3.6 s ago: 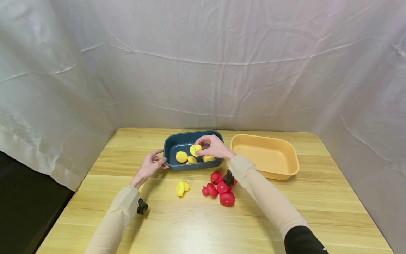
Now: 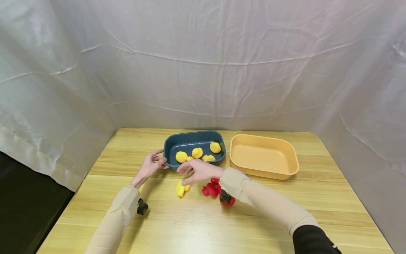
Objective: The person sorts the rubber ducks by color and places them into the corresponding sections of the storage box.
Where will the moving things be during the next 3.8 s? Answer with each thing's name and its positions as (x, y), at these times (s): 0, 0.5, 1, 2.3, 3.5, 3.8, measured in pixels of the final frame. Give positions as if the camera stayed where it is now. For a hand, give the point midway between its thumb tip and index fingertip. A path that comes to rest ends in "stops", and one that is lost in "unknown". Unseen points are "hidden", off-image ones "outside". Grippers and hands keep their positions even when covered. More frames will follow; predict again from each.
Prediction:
yellow rubber duck: (182, 188) (182, 188) (182, 188) (181, 188) (176, 181) (175, 174)
right hand: (181, 177) (176, 181) (174, 183) (176, 190) (173, 182) (173, 176)

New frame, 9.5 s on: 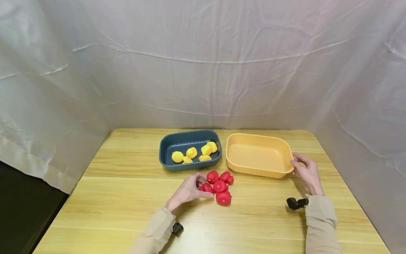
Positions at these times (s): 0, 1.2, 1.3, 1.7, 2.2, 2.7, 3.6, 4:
red rubber duck: (206, 188) (203, 186) (203, 185) (202, 182) (204, 171) (214, 159) (227, 149) (232, 149)
left hand: (212, 187) (208, 186) (208, 185) (207, 182) (208, 173) (216, 160) (230, 150) (236, 149)

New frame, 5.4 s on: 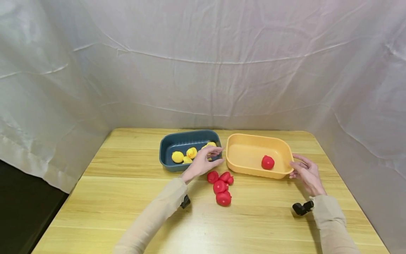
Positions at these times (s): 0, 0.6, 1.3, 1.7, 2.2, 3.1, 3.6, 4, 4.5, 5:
red rubber duck: (213, 177) (213, 177) (213, 177) (213, 177) (213, 177) (212, 177) (211, 177) (210, 175) (209, 172) (212, 167)
left hand: (224, 156) (217, 172) (215, 176) (215, 178) (215, 178) (214, 177) (212, 177) (211, 176) (210, 174) (214, 169)

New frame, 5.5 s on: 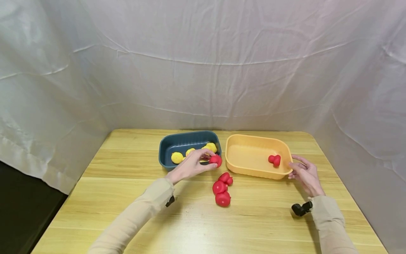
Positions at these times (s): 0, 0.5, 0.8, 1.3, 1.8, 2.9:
red rubber duck: (216, 161) (222, 157) (226, 155) (233, 155) (236, 155) (239, 164)
left hand: (218, 163) (224, 158) (228, 157) (236, 156) stops

